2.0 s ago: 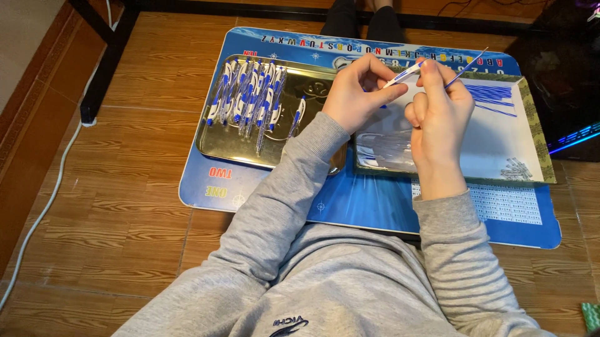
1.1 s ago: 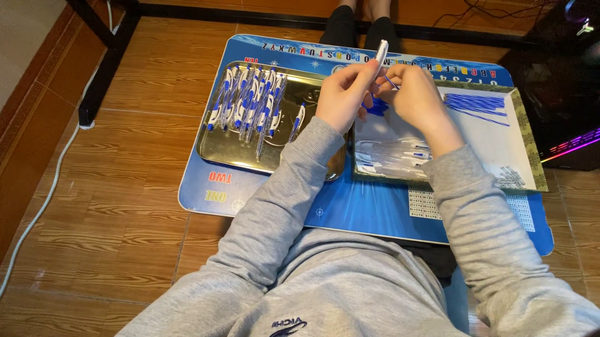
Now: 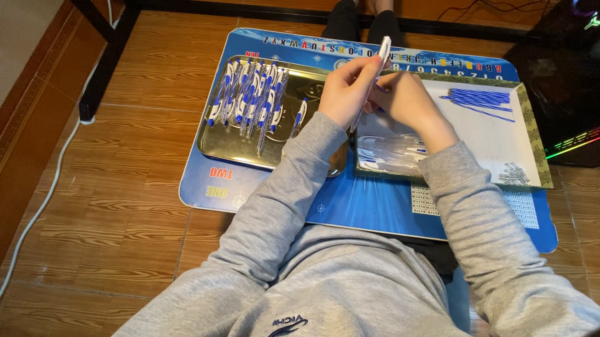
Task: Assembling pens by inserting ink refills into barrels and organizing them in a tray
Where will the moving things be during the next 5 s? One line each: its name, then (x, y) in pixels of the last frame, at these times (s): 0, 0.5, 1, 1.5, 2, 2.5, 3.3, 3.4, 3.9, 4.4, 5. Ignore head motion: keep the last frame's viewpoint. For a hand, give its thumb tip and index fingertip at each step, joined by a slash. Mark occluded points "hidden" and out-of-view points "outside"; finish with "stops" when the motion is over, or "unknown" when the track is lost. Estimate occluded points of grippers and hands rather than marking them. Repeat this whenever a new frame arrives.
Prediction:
blue ink refill: (382, 88) (455, 45) (490, 23) (494, 51) (421, 118) (403, 144) (437, 53) (445, 49) (516, 128) (529, 150) (541, 139)
clear pen barrel with white clip: (372, 80) (400, 56) (442, 33) (466, 70) (403, 120) (391, 156) hidden hidden hidden hidden hidden
blue ink refill: hidden (400, 57) (410, 71) (403, 42) (366, 29) (369, 32) (403, 72) (402, 71) (394, 64) (391, 59) (377, 50)
small metal spring: hidden hidden hidden hidden hidden hidden (414, 61) (413, 60) (469, 124) (507, 167) hidden
left hand: (378, 61)/(390, 64) (383, 66)/(380, 62) (403, 83)/(406, 89) (388, 68)/(394, 67) (358, 54)/(361, 51) (360, 56)/(364, 55) (391, 91)/(396, 86) (390, 89)/(396, 84) (383, 84)/(385, 83) (379, 81)/(381, 81) (374, 74)/(375, 72)
right hand: (375, 91)/(372, 111) (446, 32)/(422, 42) (463, 13)/(457, 16) (466, 56)/(476, 30) (411, 131)/(413, 133) (397, 161)/(399, 165) (418, 56)/(408, 47) (421, 51)/(410, 47) (492, 134)/(495, 133) (510, 165)/(516, 169) (521, 143)/(525, 149)

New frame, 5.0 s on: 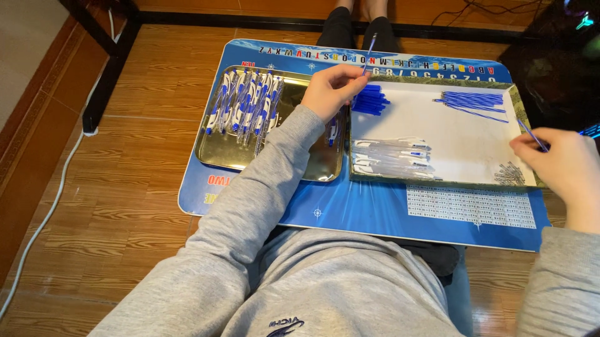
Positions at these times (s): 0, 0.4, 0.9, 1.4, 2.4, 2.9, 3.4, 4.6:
blue ink refill: (535, 139) (405, 85) (464, 94) (501, 116) (493, 109) (475, 109) (439, 117) (442, 118)
blue ink refill: (368, 56) (364, 84) (435, 98) (474, 120) hidden hidden hidden hidden
right hand: (515, 143)/(520, 149) (391, 91)/(385, 77) (452, 104)/(454, 104) (489, 126)/(493, 128) (477, 115)/(483, 121) (468, 111)/(471, 106) (448, 122)/(437, 98) (452, 124)/(445, 100)

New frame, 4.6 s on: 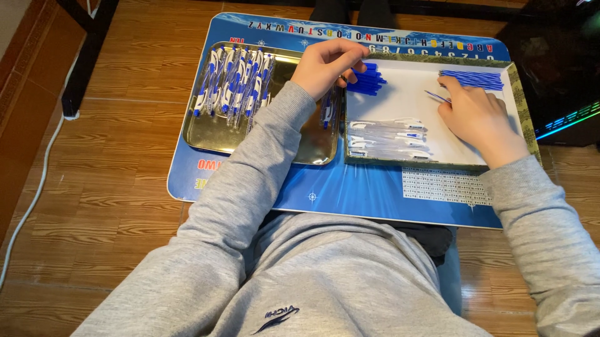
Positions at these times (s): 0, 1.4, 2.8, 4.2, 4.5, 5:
blue ink refill: (440, 97) (469, 86) (448, 69) (408, 54) (402, 69) (421, 46)
clear pen barrel with white clip: hidden hidden (319, 64) (362, 46) (364, 50) (373, 56)
blue pen plunger: hidden hidden (335, 100) outside outside (374, 8)
left hand: (362, 51)/(366, 56) (307, 60)/(305, 58) (311, 31)/(310, 8) (361, 27)/(365, 17) (366, 33)/(363, 22) (383, 46)/(382, 40)
right hand: (450, 103)/(443, 79) (467, 90)/(472, 86) (437, 63)/(427, 73) (394, 44)/(380, 35) (383, 51)/(371, 40) (412, 35)/(390, 39)

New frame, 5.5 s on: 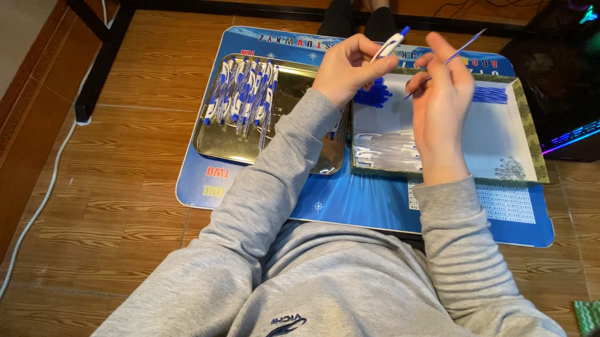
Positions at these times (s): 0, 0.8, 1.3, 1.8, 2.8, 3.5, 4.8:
blue ink refill: (448, 61) (473, 55) (408, 51) (386, 53) (394, 59) (500, 17) (407, 126)
clear pen barrel with white clip: (377, 58) (389, 64) (349, 58) (344, 60) (365, 60) (438, 13) (389, 136)
blue pen plunger: (404, 32) (432, 33) (372, 58) hidden hidden hidden hidden
blue ink refill: hidden hidden hidden hidden hidden (397, 46) (373, 23)
left hand: (395, 62)/(382, 58) (406, 69)/(395, 68) (351, 30)/(366, 27) (345, 26)/(352, 17) (348, 33)/(353, 31) (384, 57)/(390, 58) (365, 39)/(369, 37)
right hand: (432, 60)/(431, 36) (440, 24)/(435, 22) (381, 65)/(386, 58) (372, 67)/(374, 68) (371, 61)/(368, 64) outside/(470, 13) (389, 134)/(388, 133)

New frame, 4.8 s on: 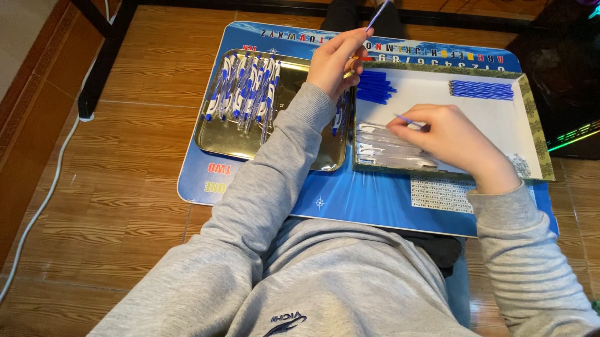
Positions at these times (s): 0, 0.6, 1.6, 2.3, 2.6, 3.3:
blue ink refill: (411, 122) (469, 43) (538, 149) (431, 77) (492, 89) (503, 105)
blue ink refill: (377, 16) (415, 52) (417, 40) (387, 66) (462, 92) (483, 107)
small metal spring: hidden (428, 47) (514, 163) hidden hidden hidden
left hand: (369, 33)/(372, 31) (400, 71)/(405, 66) (391, 58)/(393, 61) (401, 74)/(402, 73) (388, 62)/(388, 63) (390, 67)/(389, 69)
right hand: (392, 130)/(391, 129) (436, 39)/(431, 40) (516, 162)/(525, 166) (409, 84)/(407, 88) (478, 101)/(478, 96) (494, 116)/(501, 112)

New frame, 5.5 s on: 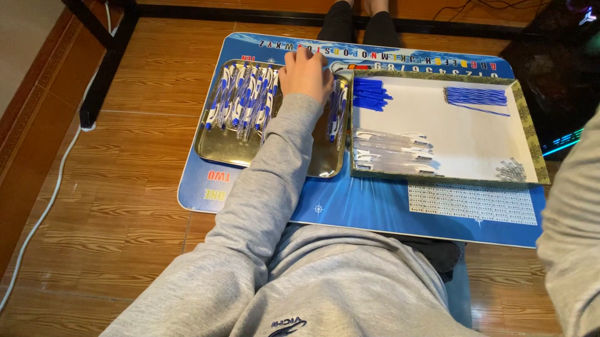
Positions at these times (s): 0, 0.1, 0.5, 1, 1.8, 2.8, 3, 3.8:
blue ink refill: hidden hidden (451, 73) (456, 78) (458, 77) (425, 78) (421, 76) (430, 64)
blue and white pen: hidden hidden hidden hidden (297, 137) (311, 115) (309, 114) (362, 78)
left hand: (330, 74)/(325, 68) (321, 75)/(316, 72) (319, 87)/(314, 74) (323, 85)/(315, 80) (281, 96)/(270, 86) (338, 132)/(336, 113) (339, 133)/(334, 111) (366, 42)/(372, 36)

